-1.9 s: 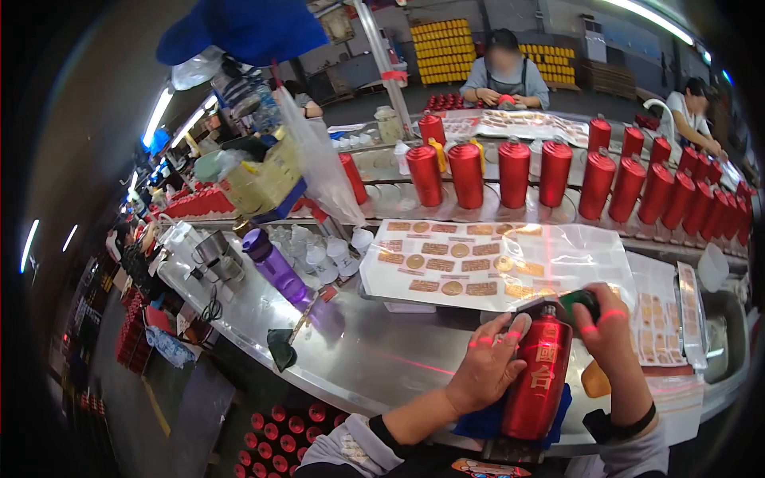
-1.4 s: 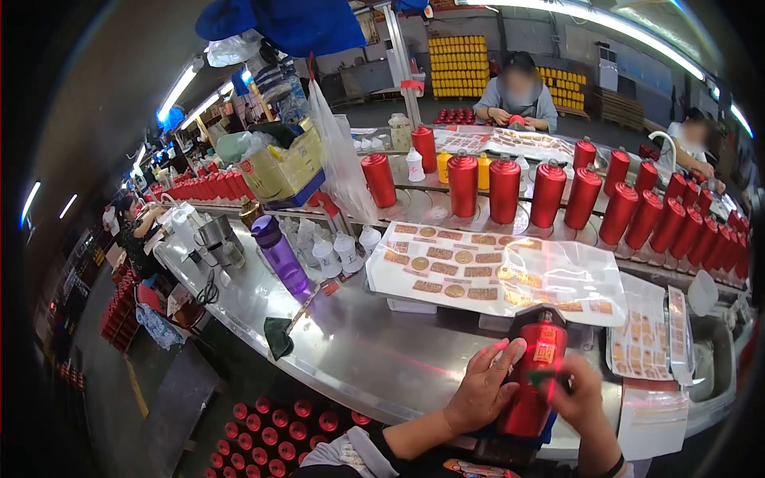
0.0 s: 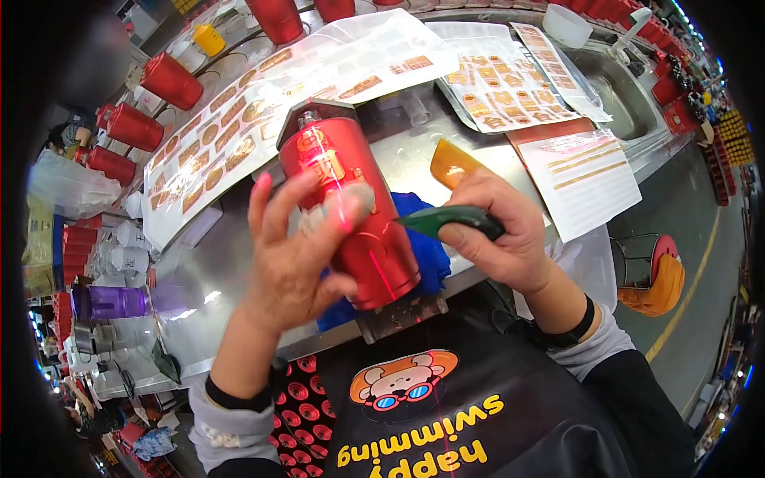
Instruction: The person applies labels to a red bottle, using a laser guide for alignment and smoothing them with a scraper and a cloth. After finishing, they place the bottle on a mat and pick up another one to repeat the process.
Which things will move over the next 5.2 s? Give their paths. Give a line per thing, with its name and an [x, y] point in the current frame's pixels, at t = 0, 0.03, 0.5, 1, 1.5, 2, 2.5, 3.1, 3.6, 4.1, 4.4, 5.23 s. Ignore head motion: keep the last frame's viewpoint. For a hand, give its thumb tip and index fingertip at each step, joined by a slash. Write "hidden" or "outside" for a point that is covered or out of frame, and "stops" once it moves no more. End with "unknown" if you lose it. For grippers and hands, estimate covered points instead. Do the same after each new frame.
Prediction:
red bottle with gold characters: [354, 213] [355, 212] [342, 202] [349, 210] [349, 210] [349, 210] [349, 210] [349, 210] [343, 216] hidden hidden [358, 208]
dark green scraper: [449, 220] [451, 215] [451, 187] hidden hidden hidden hidden hidden hidden hidden hidden hidden
gold label strip with round seal: [249, 79] [249, 79] [249, 79] [249, 79] [239, 79] [227, 66] [329, 41] [286, 21] [579, 53] [606, 123] [606, 123] [662, 53]
left hand: [368, 287]/[354, 198] [361, 263]/[349, 180] [379, 300]/[374, 232] [324, 290]/[292, 227] [284, 293]/[270, 251] [294, 293]/[279, 252] [299, 279]/[285, 243] [215, 225]/[213, 166] [282, 263]/[282, 229] unknown
right hand: [440, 234]/[447, 215] [441, 229]/[448, 212] [442, 194]/[448, 178] [346, 43]/[314, 37] [288, 58]/[299, 46] [273, 32]/[281, 29] [371, 25]/[378, 16] outside [594, 43]/[592, 46] [620, 126]/[621, 120] [616, 125]/[617, 123] [640, 40]/[636, 34]

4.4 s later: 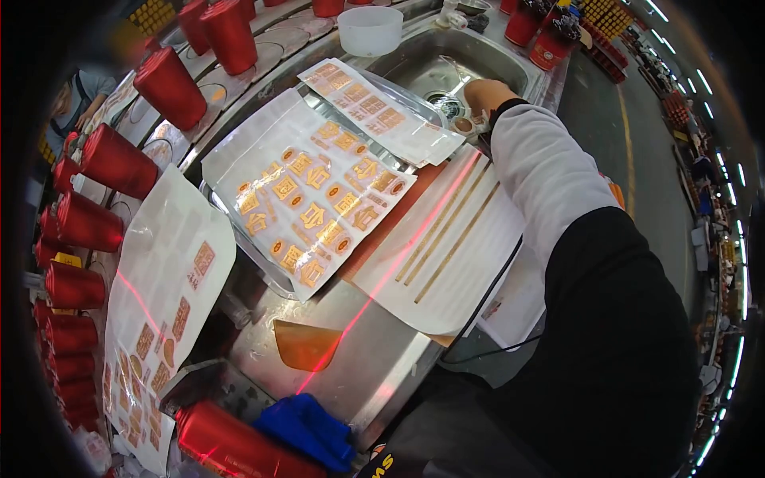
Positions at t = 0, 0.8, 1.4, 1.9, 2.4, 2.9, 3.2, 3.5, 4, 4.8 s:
red bottle with gold characters: hidden [251, 464] outside stops
dark green scraper: hidden hidden outside outside outside outside outside [306, 465] [307, 453] [307, 444]
gold label strip with round seal: [464, 124] [430, 306] outside outside outside outside outside outside outside [282, 477]
right hand: [477, 113]/[478, 108] [442, 68]/[430, 45] outside outside outside outside outside [307, 477]/[318, 471] [305, 466]/[314, 460] [304, 457]/[312, 452]

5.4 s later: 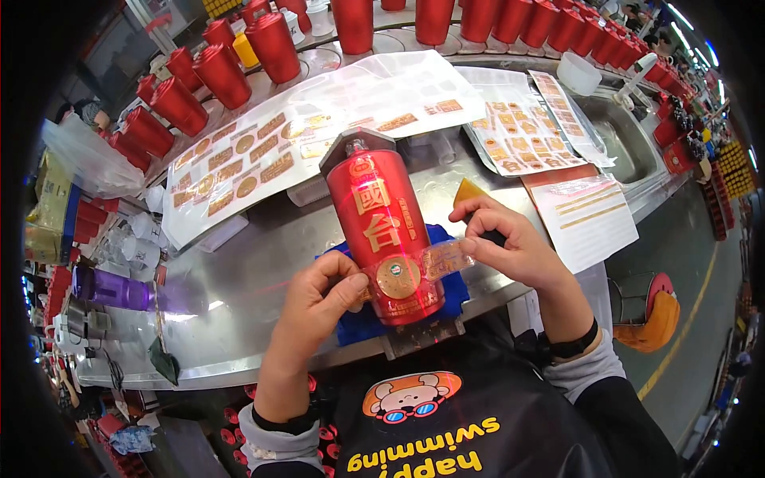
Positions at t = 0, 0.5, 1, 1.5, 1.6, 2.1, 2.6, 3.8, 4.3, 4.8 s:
red bottle with gold characters: [384, 233] [384, 233] [386, 231] [389, 230] [390, 230] [396, 224] [399, 224] [399, 222] [397, 220] [425, 233]
dark green scraper: [490, 237] [489, 236] [486, 234] [480, 239] [480, 239] [480, 239] [477, 237] [470, 242] [454, 256] [463, 258]
gold label strip with round seal: [398, 276] [397, 276] [398, 277] [402, 274] [402, 274] [412, 268] [413, 269] [412, 269] [396, 273] [418, 269]
left hand: [363, 276]/[357, 286] [363, 276]/[357, 285] [424, 329]/[345, 249] [397, 330]/[345, 250] [390, 332]/[345, 250] [416, 274]/[337, 209] [427, 339]/[367, 269] [409, 269]/[344, 210] [410, 268]/[343, 208] [450, 317]/[374, 231]
right hand: [463, 248]/[474, 247] [461, 247]/[471, 247] [462, 248]/[470, 245] [456, 256]/[462, 253] [455, 257]/[461, 254] [454, 256]/[460, 250] [450, 252]/[456, 247] [443, 257]/[450, 253] [457, 255]/[447, 223] [466, 243]/[456, 233]

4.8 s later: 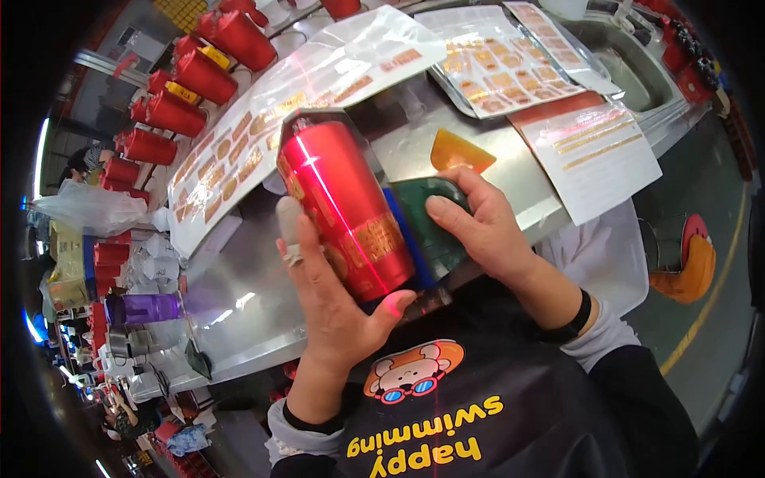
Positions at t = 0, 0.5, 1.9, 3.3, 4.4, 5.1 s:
red bottle with gold characters: [347, 209] [342, 209] [341, 208] [336, 212] [334, 218] [323, 216]
dark green scraper: [428, 221] [411, 236] [407, 225] [385, 243] [414, 239] [381, 217]
left hand: [416, 290]/[302, 217] [387, 276]/[335, 240] [371, 288]/[338, 260] [377, 286]/[299, 233] [375, 298]/[302, 233] [314, 254]/[311, 240]
right hand: [424, 205]/[419, 194] [408, 217]/[405, 206] [397, 207]/[401, 203] [407, 258]/[385, 240] [405, 227]/[402, 205] [375, 204]/[361, 174]

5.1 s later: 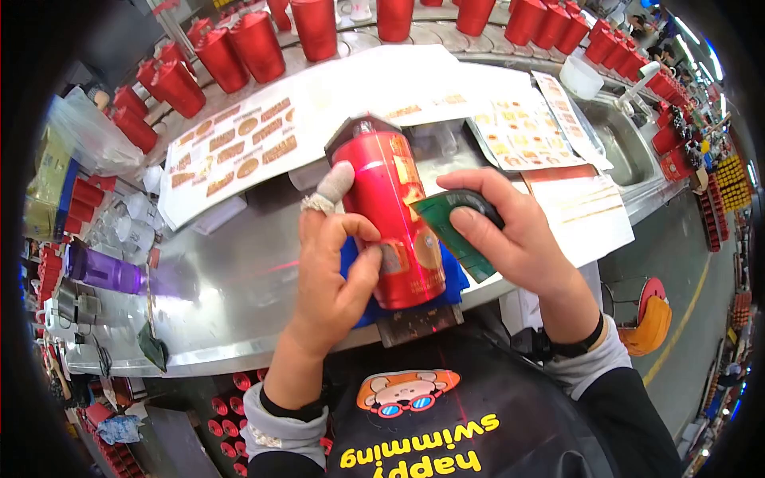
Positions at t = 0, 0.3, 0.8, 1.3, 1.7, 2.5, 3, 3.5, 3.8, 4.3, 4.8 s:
red bottle with gold characters: [388, 215] [388, 212] [378, 203] [385, 214] [385, 217] [383, 210] [385, 211] [390, 213] [390, 210] [382, 212] [380, 212]
dark green scraper: [455, 227] [440, 237] [415, 253] hidden hidden hidden hidden hidden hidden hidden hidden
gold label strip with round seal: [412, 252] [410, 254] [380, 258] [387, 258] [386, 256] [379, 261] [391, 265] [400, 262] [388, 265] [380, 260] [380, 260]
left hand: [368, 250]/[370, 235] [374, 252]/[377, 240] [342, 258]/[344, 250] [337, 255]/[343, 258] [366, 267]/[359, 267] [350, 268]/[353, 275] [363, 273]/[351, 279] [384, 262]/[377, 271] [359, 268]/[356, 276] [353, 262]/[346, 274] [355, 262]/[347, 274]
right hand: [455, 215]/[444, 187] [449, 242]/[430, 217] [407, 282]/[382, 265] [419, 259]/[426, 186] [411, 261]/[426, 181] [389, 267]/[427, 177] [397, 265]/[429, 179] [412, 264]/[433, 186] [404, 265]/[431, 179] [383, 267]/[425, 176] [390, 260]/[425, 174]

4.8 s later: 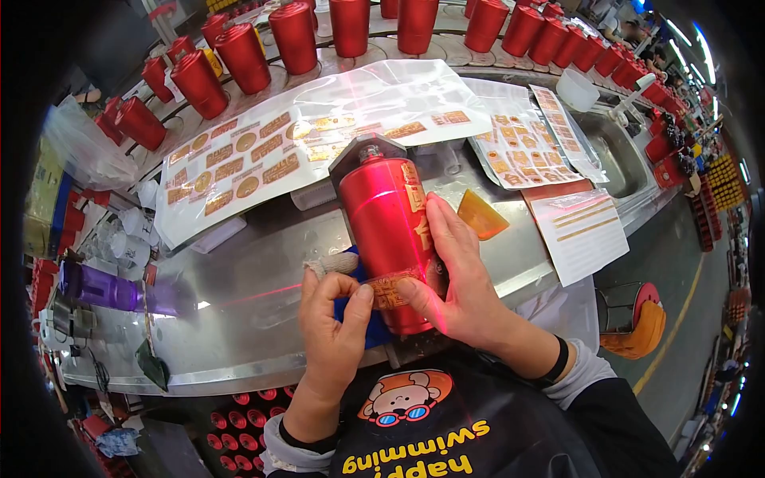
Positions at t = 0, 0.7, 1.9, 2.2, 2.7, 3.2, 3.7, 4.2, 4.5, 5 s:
left hand: [365, 290]/[357, 301] [371, 288]/[363, 297] [421, 340]/[364, 300] [421, 340]/[362, 299] [397, 299]/[361, 283] [409, 287]/[358, 266] [393, 296]/[360, 266] [368, 295]/[359, 277] [382, 294]/[372, 291] [377, 293]/[368, 299]
right hand: [400, 287]/[435, 202] [423, 268]/[432, 204] [420, 291]/[437, 205] [423, 293]/[437, 208] [418, 291]/[435, 209] [421, 283]/[435, 208] [422, 282]/[434, 209] [422, 281]/[434, 210] [422, 280]/[434, 209] [403, 289]/[441, 207]

